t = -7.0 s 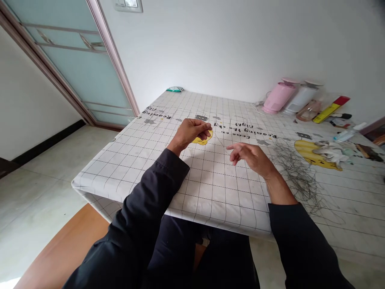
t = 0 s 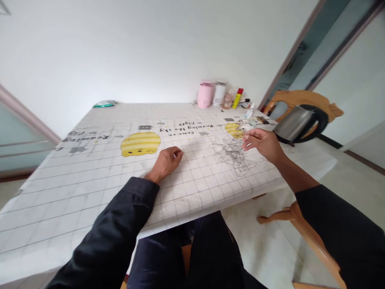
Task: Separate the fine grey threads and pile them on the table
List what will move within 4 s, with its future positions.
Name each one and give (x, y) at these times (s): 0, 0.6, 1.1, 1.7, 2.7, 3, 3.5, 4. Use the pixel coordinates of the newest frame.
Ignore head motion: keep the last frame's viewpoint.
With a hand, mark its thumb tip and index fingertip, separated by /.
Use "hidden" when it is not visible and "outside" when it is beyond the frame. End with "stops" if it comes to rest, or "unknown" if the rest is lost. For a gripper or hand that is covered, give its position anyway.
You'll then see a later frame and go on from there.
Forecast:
fine grey thread: (242, 138) (174, 124) (174, 125) (169, 138) (165, 140) (168, 145) (167, 142) (167, 148)
left hand: (182, 153)/(181, 156) (164, 139)/(169, 136) (170, 141)/(173, 135) (163, 135)/(166, 138) (154, 136)/(159, 137) (156, 140)/(161, 143) (158, 144)/(159, 147) (158, 143)/(158, 149)
right hand: (243, 136)/(244, 137) (179, 129)/(182, 131) (180, 132)/(183, 135) (175, 142)/(176, 144) (172, 147)/(173, 150) (173, 151)/(177, 155) (174, 145)/(176, 149) (173, 154)/(177, 157)

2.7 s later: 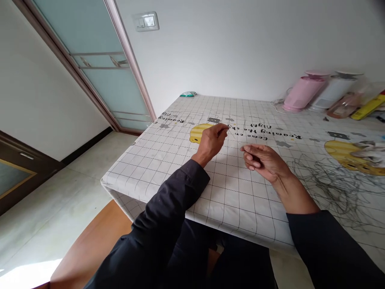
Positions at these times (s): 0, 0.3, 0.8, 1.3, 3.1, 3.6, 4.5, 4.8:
fine grey thread: (235, 137) (236, 143) (236, 140) (232, 146) hidden hidden hidden hidden
left hand: (225, 130)/(229, 132) (225, 134)/(228, 138) (224, 139)/(224, 143) (225, 138)/(222, 143) unknown
right hand: (243, 148)/(241, 151) (241, 153)/(242, 157) (244, 146)/(243, 151) (238, 155)/(241, 160) unknown

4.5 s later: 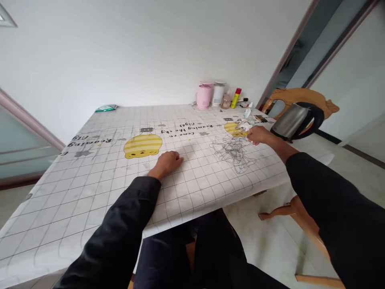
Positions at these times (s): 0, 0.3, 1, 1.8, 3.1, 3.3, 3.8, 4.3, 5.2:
fine grey thread: hidden hidden hidden hidden (224, 132) (191, 130) (178, 136) (178, 140) (174, 140)
left hand: (182, 158)/(178, 163) (183, 154)/(177, 158) (183, 156)/(178, 160) (184, 154)/(180, 158) (196, 143)/(194, 146) (183, 140)/(184, 142) (170, 142)/(172, 142) (172, 142)/(173, 137) (168, 139)/(169, 143)
right hand: (247, 140)/(247, 141) (250, 144)/(249, 144) (259, 153)/(258, 153) (262, 148)/(259, 151) (225, 132)/(226, 132) (195, 131)/(195, 132) (185, 134)/(185, 135) (183, 142)/(184, 143) (181, 137)/(182, 141)

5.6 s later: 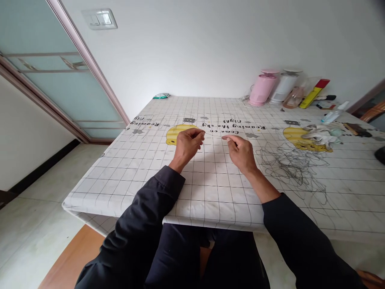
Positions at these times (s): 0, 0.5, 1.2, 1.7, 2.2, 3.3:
fine grey thread: (214, 135) (206, 147) (204, 140) (202, 142) (204, 139) (209, 126)
left hand: (205, 133)/(206, 137) (195, 142)/(197, 145) (191, 134)/(194, 137) (191, 135)/(193, 137) (195, 131)/(195, 135) (195, 124)/(198, 139)
right hand: (227, 139)/(221, 141) (215, 155)/(217, 161) (214, 153)/(212, 150) (213, 155)/(210, 154) (212, 149)/(210, 150) (224, 136)/(220, 141)

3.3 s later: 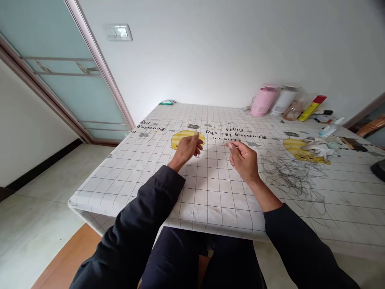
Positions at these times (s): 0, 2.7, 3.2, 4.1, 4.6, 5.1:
fine grey thread: hidden hidden hidden (342, 148) (330, 134) (235, 124)
left hand: (202, 131)/(203, 146) (230, 178)/(222, 180) (233, 173)/(223, 177) (233, 174)/(224, 177) (234, 174)/(225, 177) (216, 140)/(217, 144)
right hand: (228, 144)/(224, 148) (333, 161)/(333, 164) (325, 162)/(328, 165) (345, 151)/(350, 150) (337, 135)/(340, 134) (245, 129)/(245, 125)

